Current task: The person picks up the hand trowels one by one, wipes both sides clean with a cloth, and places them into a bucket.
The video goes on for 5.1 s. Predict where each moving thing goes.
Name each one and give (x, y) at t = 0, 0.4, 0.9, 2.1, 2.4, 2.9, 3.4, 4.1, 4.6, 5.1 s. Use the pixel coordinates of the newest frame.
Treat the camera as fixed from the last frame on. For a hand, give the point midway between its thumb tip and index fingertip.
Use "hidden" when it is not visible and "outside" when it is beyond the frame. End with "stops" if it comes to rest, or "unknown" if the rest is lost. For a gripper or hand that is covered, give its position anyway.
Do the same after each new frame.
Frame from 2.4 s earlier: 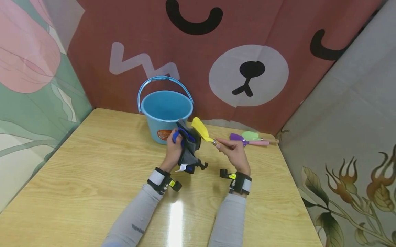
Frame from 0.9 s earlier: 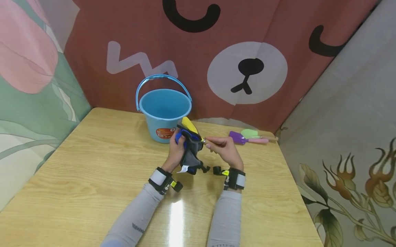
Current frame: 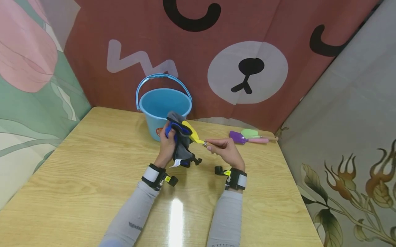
yellow hand trowel: (200, 141) (201, 143) (204, 135) (197, 131) (197, 132) (197, 134) (200, 139) (200, 142) (204, 147) (205, 144)
blue and grey cloth: (181, 140) (176, 136) (183, 140) (193, 151) (193, 150) (192, 149) (189, 148) (184, 142) (178, 137) (174, 134)
left hand: (177, 123) (171, 121) (178, 124) (191, 132) (190, 131) (189, 132) (186, 130) (181, 126) (174, 121) (167, 119)

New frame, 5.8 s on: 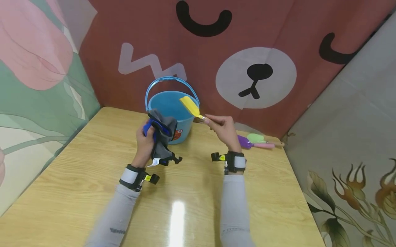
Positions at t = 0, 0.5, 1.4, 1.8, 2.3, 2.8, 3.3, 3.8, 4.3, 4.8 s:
yellow hand trowel: (199, 115) (182, 108) hidden hidden hidden hidden hidden hidden hidden hidden
blue and grey cloth: (161, 137) (147, 151) (142, 162) (141, 163) (142, 163) (142, 164) (143, 166) (142, 168) (142, 169) (153, 162)
purple trowel with pink handle: (252, 145) (252, 145) (252, 145) (252, 145) (252, 145) (252, 145) (253, 145) (252, 147) (242, 153) (231, 152)
left hand: (158, 124) (151, 140) (148, 159) (145, 168) (147, 167) (144, 174) (143, 173) (141, 172) (143, 170) (155, 163)
right hand: (207, 119) (186, 108) (185, 120) (178, 121) (197, 106) (246, 136) (259, 146) (256, 151) (246, 157) (235, 157)

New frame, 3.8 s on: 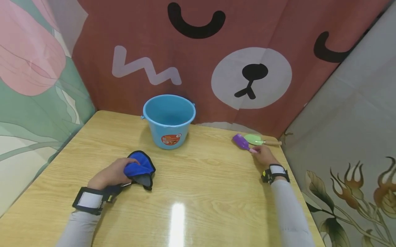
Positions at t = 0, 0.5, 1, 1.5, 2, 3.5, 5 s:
blue and grey cloth: (137, 171) (138, 171) (148, 164) (164, 152) (179, 141) (191, 150) (178, 147)
purple trowel with pink handle: (249, 148) (239, 153) (227, 153) (213, 151) (207, 153) (208, 153) (209, 150)
left hand: (137, 174) (138, 172) (150, 165) (167, 154) (183, 142) (190, 149) (175, 144)
right hand: (253, 151) (243, 157) (232, 158) (220, 154) (212, 155) (205, 154) (217, 153)

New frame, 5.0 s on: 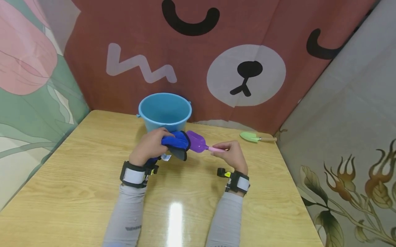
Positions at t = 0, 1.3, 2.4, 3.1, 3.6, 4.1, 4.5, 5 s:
blue and grey cloth: (174, 145) (190, 151) (188, 150) (178, 147) (172, 145) (182, 143) (191, 149) (194, 151)
left hand: (171, 142) (188, 150) (184, 151) (173, 151) (169, 145) (179, 141) (188, 147) (193, 150)
right hand: (213, 151) (205, 151) (209, 152) (213, 151) (215, 151) (212, 151) (209, 151) (208, 150)

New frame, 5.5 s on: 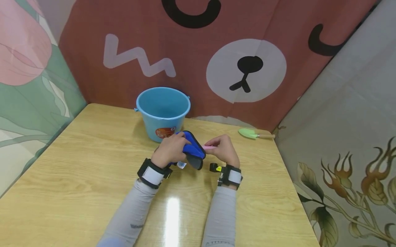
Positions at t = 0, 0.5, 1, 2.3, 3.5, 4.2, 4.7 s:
blue and grey cloth: (191, 149) (188, 149) (183, 147) (173, 141) (190, 151) (186, 151) (180, 149)
purple trowel with pink handle: (204, 148) (200, 147) (200, 146) (201, 146) (202, 148) (199, 149) (196, 148)
left hand: (190, 150) (184, 152) (179, 150) (172, 139) (189, 150) (183, 152) (176, 151)

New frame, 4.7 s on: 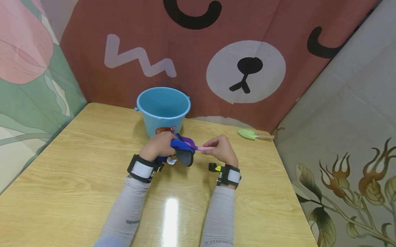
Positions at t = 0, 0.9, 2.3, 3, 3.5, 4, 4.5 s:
blue and grey cloth: (180, 148) (163, 142) (184, 142) (188, 148) (186, 147) (182, 146) (176, 146)
left hand: (176, 151) (159, 142) (190, 138) (192, 147) (190, 147) (185, 146) (176, 143)

